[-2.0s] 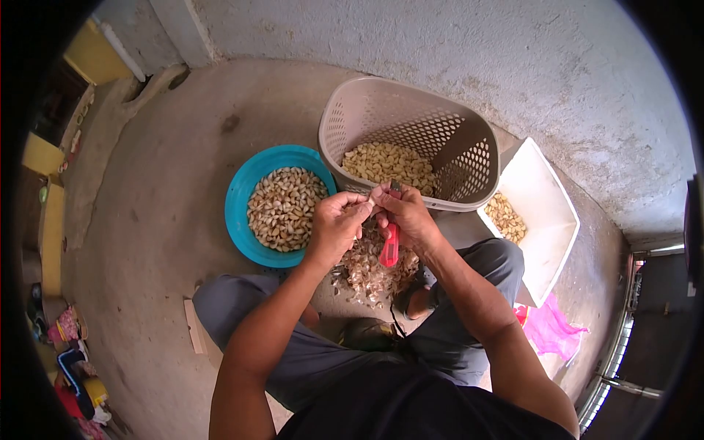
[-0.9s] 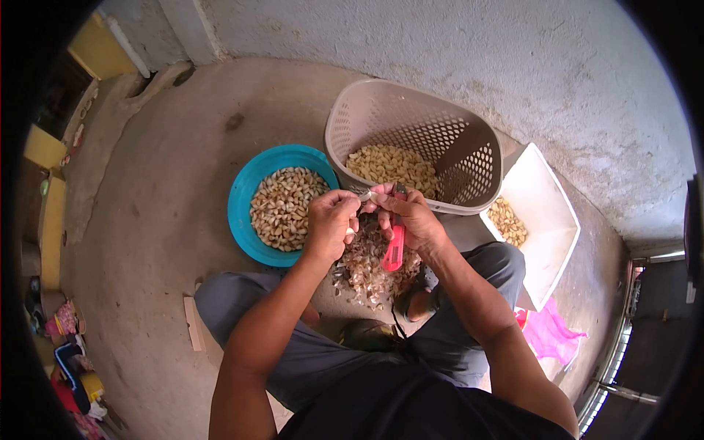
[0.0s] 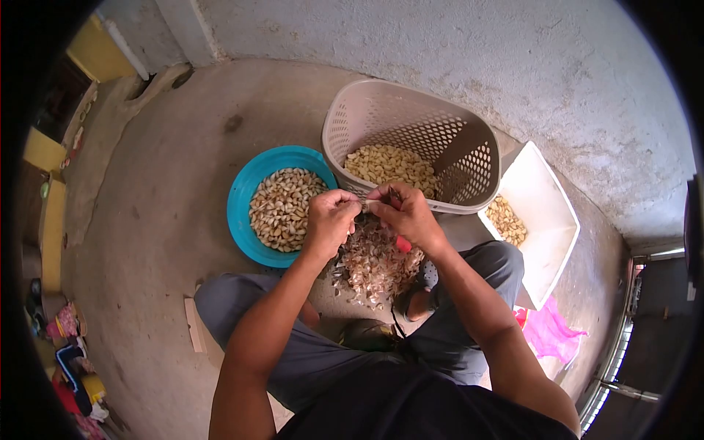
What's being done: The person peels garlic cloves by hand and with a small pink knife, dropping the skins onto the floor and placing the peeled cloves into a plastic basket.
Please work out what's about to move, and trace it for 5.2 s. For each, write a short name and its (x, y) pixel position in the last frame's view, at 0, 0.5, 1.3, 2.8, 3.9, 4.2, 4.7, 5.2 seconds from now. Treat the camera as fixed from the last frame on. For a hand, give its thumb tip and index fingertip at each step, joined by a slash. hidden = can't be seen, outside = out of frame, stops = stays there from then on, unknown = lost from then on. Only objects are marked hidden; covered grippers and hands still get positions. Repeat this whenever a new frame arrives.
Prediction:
small pink knife: (400, 229) (411, 234) (410, 237) (417, 241) hidden hidden (392, 220) (394, 207)
garlic clove: (366, 205) (376, 201) (377, 206) (379, 212) (381, 222) (375, 208) (370, 202) (368, 199)
left hand: (361, 202)/(361, 205) (372, 204)/(375, 208) (381, 212)/(381, 212) (380, 214)/(381, 215) (387, 228)/(385, 222) (377, 212)/(376, 211) (367, 201)/(370, 201) (362, 196)/(369, 198)
right hand: (373, 208)/(374, 201) (380, 207)/(382, 197) (381, 198)/(383, 201) (387, 210)/(389, 209) (392, 223)/(394, 217) (388, 218)/(391, 213) (388, 222)/(383, 215) (385, 210)/(387, 208)

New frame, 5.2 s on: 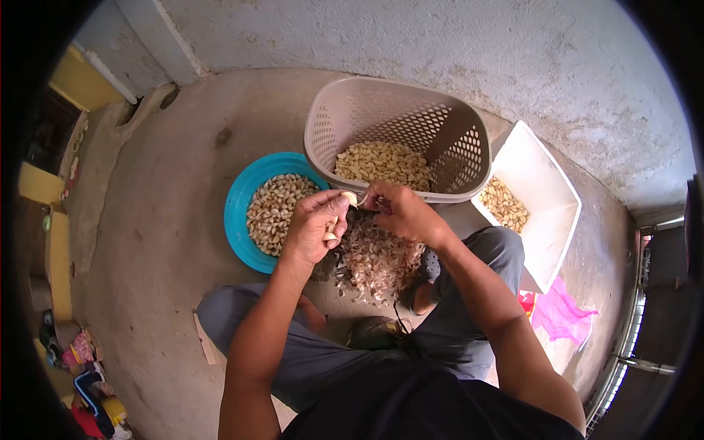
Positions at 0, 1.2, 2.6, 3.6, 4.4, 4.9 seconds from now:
small pink knife: (378, 203) hidden (399, 234) (392, 236) (396, 231) (398, 228)
garlic clove: (350, 198) (372, 202) (359, 197) (358, 198) (363, 202) (364, 204)
handful of garlic cloves: (330, 232) (347, 239) (346, 234) (346, 235) (348, 239) (344, 241)
left hand: (343, 196)/(351, 197) (364, 206)/(367, 209) (356, 196)/(363, 203) (349, 192)/(358, 204) (353, 197)/(360, 212) (359, 210)/(363, 214)

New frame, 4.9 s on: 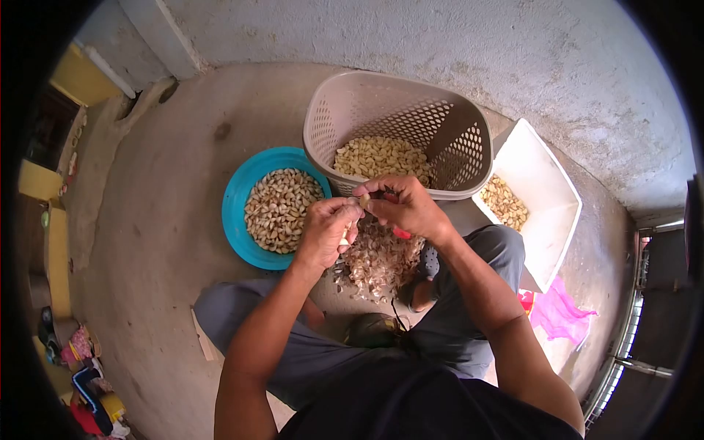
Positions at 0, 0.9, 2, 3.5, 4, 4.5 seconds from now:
small pink knife: (398, 225) (404, 227) (403, 231) (375, 224) (377, 216) (367, 225)
garlic clove: (364, 200) (381, 190) hidden hidden hidden hidden
handful of garlic cloves: (343, 238) hidden hidden (326, 231) (314, 215) (287, 208)
left hand: (359, 207)/(363, 211) (369, 221)/(368, 220) (357, 228)/(361, 215) (346, 197)/(349, 201) (315, 178)/(324, 185) (285, 170)/(295, 175)
right hand: (369, 205)/(360, 195) (386, 186)/(376, 176) (371, 216)/(363, 206) (359, 214)/(352, 200) (362, 203)/(355, 196) (361, 208)/(359, 207)

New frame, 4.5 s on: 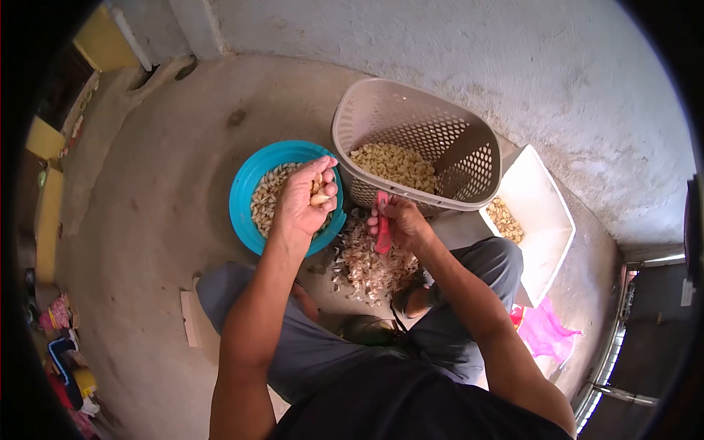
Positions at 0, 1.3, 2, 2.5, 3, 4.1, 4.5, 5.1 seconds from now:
small pink knife: (383, 223) (375, 222) (374, 233) (376, 238) (373, 227) (368, 218) (385, 227) (403, 217)
handful of garlic cloves: (318, 194) (326, 200) (323, 197) (329, 198) (329, 197) (329, 200) (326, 200) (360, 211)
left hand: (323, 157)/(330, 163) (334, 164)/(340, 169) (330, 161)/(336, 166) (339, 162)/(344, 169) (338, 162)/(343, 167) (338, 165)/(344, 170) (331, 162)/(338, 169) (366, 180)/(372, 185)

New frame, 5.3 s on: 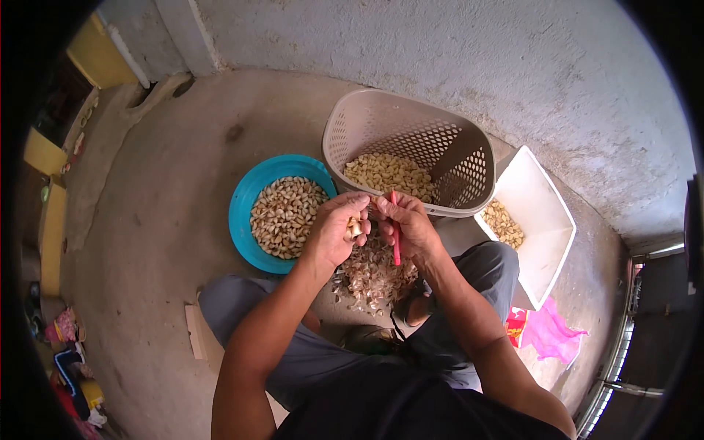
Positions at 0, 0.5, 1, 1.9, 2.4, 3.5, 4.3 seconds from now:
small pink knife: (396, 229) (396, 233) (394, 240) (389, 209) (390, 214) (401, 220) (396, 211)
garlic clove: (373, 202) (373, 209) (379, 204) (374, 217) (376, 216) stops
left hand: (363, 197)/(367, 200) (367, 207)/(369, 210) (377, 209)/(380, 203) (368, 212)/(373, 217) (370, 217)/(371, 223) (367, 209)/(376, 215) (380, 218)/(379, 213)
right hand: (382, 198)/(382, 207) (376, 211)/(381, 218) (389, 199)/(381, 209) (387, 213)/(381, 197) (382, 226)/(378, 210) (383, 216)/(383, 217) (386, 219)/(389, 211)

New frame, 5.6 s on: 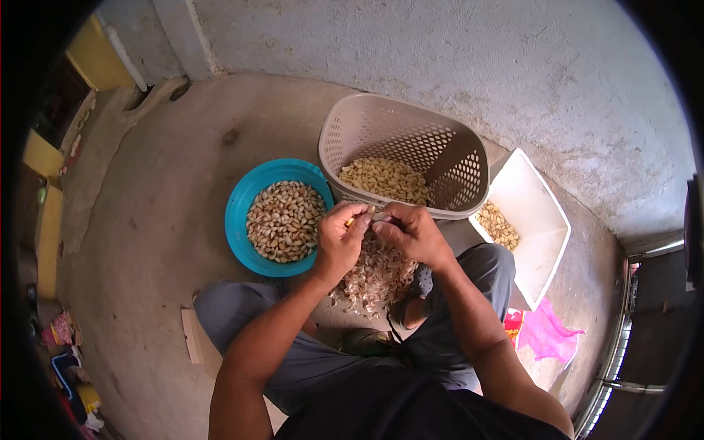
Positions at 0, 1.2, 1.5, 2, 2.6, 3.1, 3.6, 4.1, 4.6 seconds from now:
small pink knife: (385, 222) (396, 240) (396, 210) (394, 217) (395, 219) (396, 220) (391, 220) (409, 235) (406, 235)
garlic clove: (371, 217) (380, 212) (382, 214) (381, 216) (379, 223) (380, 220) (378, 219) (386, 211) (381, 217)
handful of garlic cloves: (349, 223) (358, 242) (350, 223) (354, 224) (353, 224) (357, 245) hidden hidden hidden
left hand: (367, 217)/(368, 210) (373, 218)/(381, 212) (376, 220)/(376, 215) (379, 224)/(377, 216) (378, 222)/(377, 216) (377, 223)/(382, 219) (378, 220)/(379, 221) (368, 214)/(369, 218) (375, 221)/(375, 226)
right hand: (378, 226)/(384, 226) (380, 214)/(379, 213) (384, 220)/(390, 215) (381, 225)/(387, 223) (381, 235)/(383, 233) (380, 228)/(378, 213) (385, 226)/(390, 214) (388, 219)/(388, 211) (383, 222)/(382, 217)

